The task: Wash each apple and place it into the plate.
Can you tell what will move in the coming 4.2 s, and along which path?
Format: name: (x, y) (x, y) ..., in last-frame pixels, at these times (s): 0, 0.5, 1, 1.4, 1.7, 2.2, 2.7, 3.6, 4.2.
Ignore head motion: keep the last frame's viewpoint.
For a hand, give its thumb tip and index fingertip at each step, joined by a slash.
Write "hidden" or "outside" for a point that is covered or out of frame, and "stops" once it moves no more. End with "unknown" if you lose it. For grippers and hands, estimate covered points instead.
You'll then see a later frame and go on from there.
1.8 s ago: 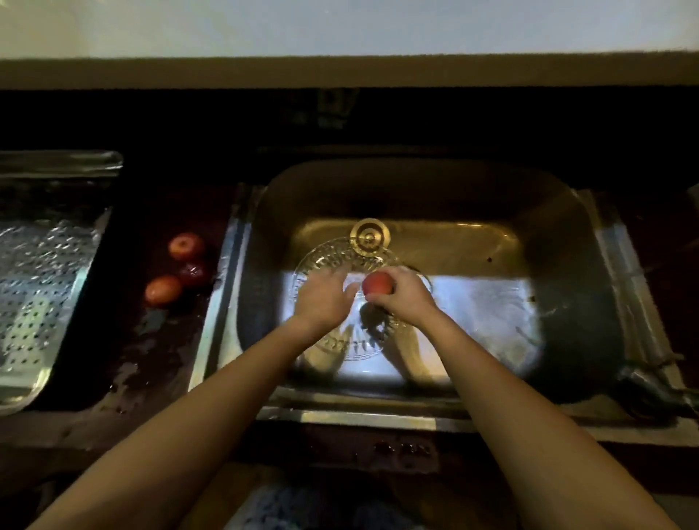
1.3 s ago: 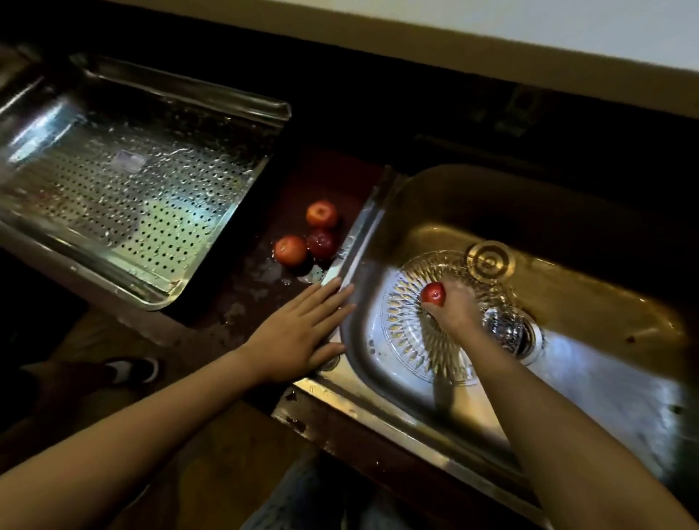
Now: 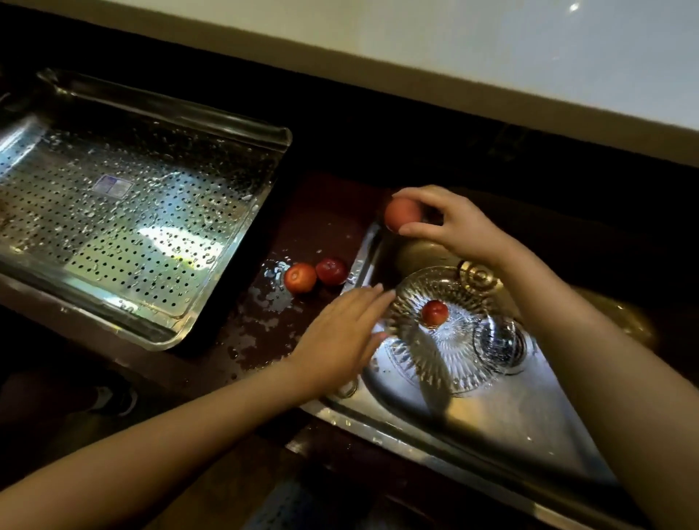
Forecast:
orange-red apple: (403, 214) outside outside outside hidden hidden hidden outside (489, 344)
left hand: (390, 330)/(393, 291) outside outside outside outside outside outside outside (384, 357)/(392, 335)
right hand: (401, 231)/(395, 195) outside outside outside outside outside outside outside (481, 357)/(491, 332)

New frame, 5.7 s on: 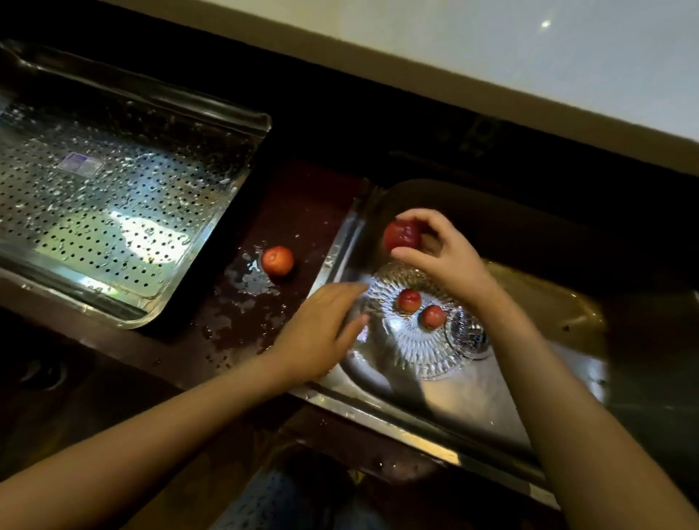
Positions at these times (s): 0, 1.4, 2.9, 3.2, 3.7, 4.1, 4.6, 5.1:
dark red apple: (401, 236) outside hidden outside outside outside (669, 390) (496, 345)
left hand: (367, 313)/(369, 278) outside outside outside outside outside (661, 372)/(664, 425) (427, 333)/(430, 323)
right hand: (391, 254)/(394, 221) outside outside outside outside (697, 409)/outside (644, 383)/(658, 375) (483, 354)/(498, 337)

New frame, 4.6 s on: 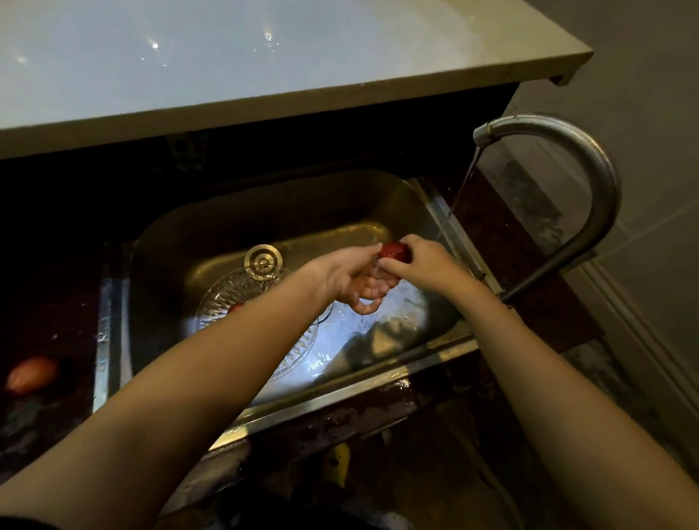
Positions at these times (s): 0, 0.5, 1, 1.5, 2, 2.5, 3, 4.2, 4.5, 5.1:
dark red apple: (394, 255) (310, 301) (286, 322) stops
orange-red apple: (32, 375) (32, 375) (32, 375) (40, 354) (225, 218) (424, 216) (456, 216) (462, 193) (454, 191) (469, 202)
left hand: (386, 246)/(393, 280) (227, 334)/(232, 324) (58, 404)/outside (73, 359)/(27, 342) (240, 245)/(222, 195) (427, 236)/(428, 199) (462, 197)/(456, 201) (463, 204)/(468, 176) (460, 203)/(469, 177) (484, 189)/(480, 182)
right hand: (379, 261)/(392, 249) (300, 315)/(308, 294) (273, 337)/(280, 320) (266, 325)/(273, 291) (240, 215)/(220, 203) (441, 212)/(413, 211) (468, 207)/(452, 194) (480, 184)/(457, 176) (473, 182)/(452, 173) (482, 242)/(480, 232)

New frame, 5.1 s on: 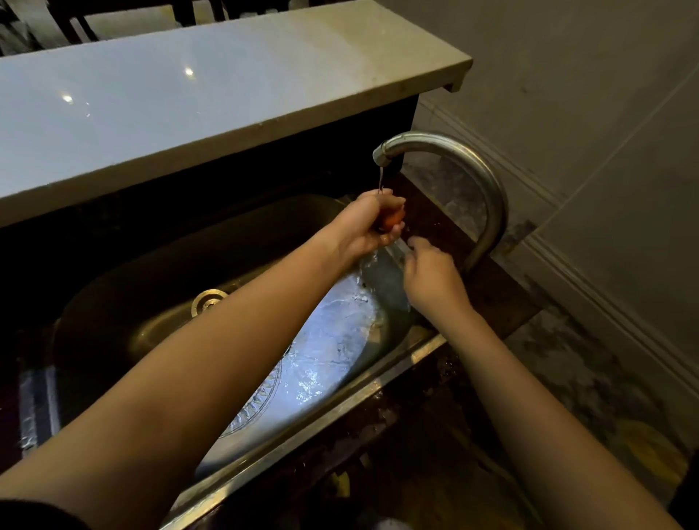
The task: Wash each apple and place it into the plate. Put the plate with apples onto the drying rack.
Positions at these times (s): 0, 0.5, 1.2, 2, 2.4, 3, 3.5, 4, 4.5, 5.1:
orange-red apple: (224, 360) (224, 360) (224, 360) (224, 360) (224, 360) (224, 360) (224, 360) (224, 360) (218, 331) (206, 309)
dark red apple: (246, 369) (246, 369) (246, 369) (246, 369) (246, 369) (246, 369) (246, 369) (246, 369) (248, 336) (236, 309)
orange-red apple: (390, 215) (381, 222) (385, 220) (367, 224) (324, 268) (192, 344) (193, 346) (196, 348) (183, 331) (169, 313)
clear cut-glass plate: (218, 374) (218, 374) (218, 374) (218, 374) (218, 374) (218, 374) (218, 374) (217, 377) (215, 348) (217, 325)
left hand: (401, 201)/(396, 196) (392, 198)/(392, 208) (395, 192)/(396, 211) (383, 237)/(375, 223) (333, 283)/(327, 267) (206, 336)/(192, 340) (206, 350)/(203, 335) (227, 348)/(217, 345) (217, 324)/(216, 321) (203, 299)/(209, 299)
right hand: (410, 251)/(408, 241) (422, 281)/(415, 280) (421, 281)/(415, 279) (414, 287)/(414, 286) (406, 291)/(407, 280) (290, 340)/(296, 351) (267, 335)/(279, 338) (257, 326)/(260, 345) (247, 291)/(254, 312) (231, 254)/(246, 267)

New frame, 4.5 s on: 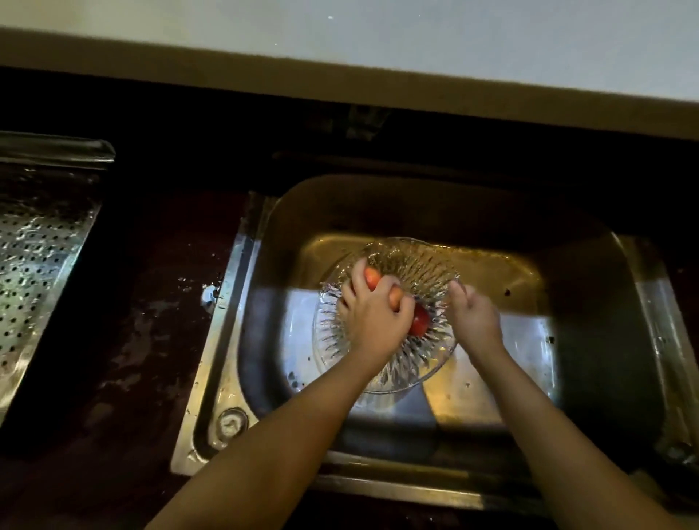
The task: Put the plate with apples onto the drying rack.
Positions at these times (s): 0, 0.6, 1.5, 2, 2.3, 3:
orange-red apple: (394, 297) (411, 278) hidden hidden hidden hidden
dark red apple: (417, 320) (439, 298) (236, 260) (35, 252) (32, 253) (47, 262)
orange-red apple: (370, 279) (383, 264) (138, 198) outside outside outside
clear cut-glass plate: (387, 315) (418, 305) (189, 276) outside outside (7, 246)
left hand: (407, 297)/(402, 288) (425, 273)/(428, 275) (209, 223)/(197, 219) outside (5, 216)/(18, 192) (26, 227)/(25, 184)
right hand: (453, 281)/(445, 307) (485, 243)/(482, 263) (270, 219)/(260, 260) (61, 226)/(51, 251) (47, 229)/(60, 246) (13, 269)/(70, 264)

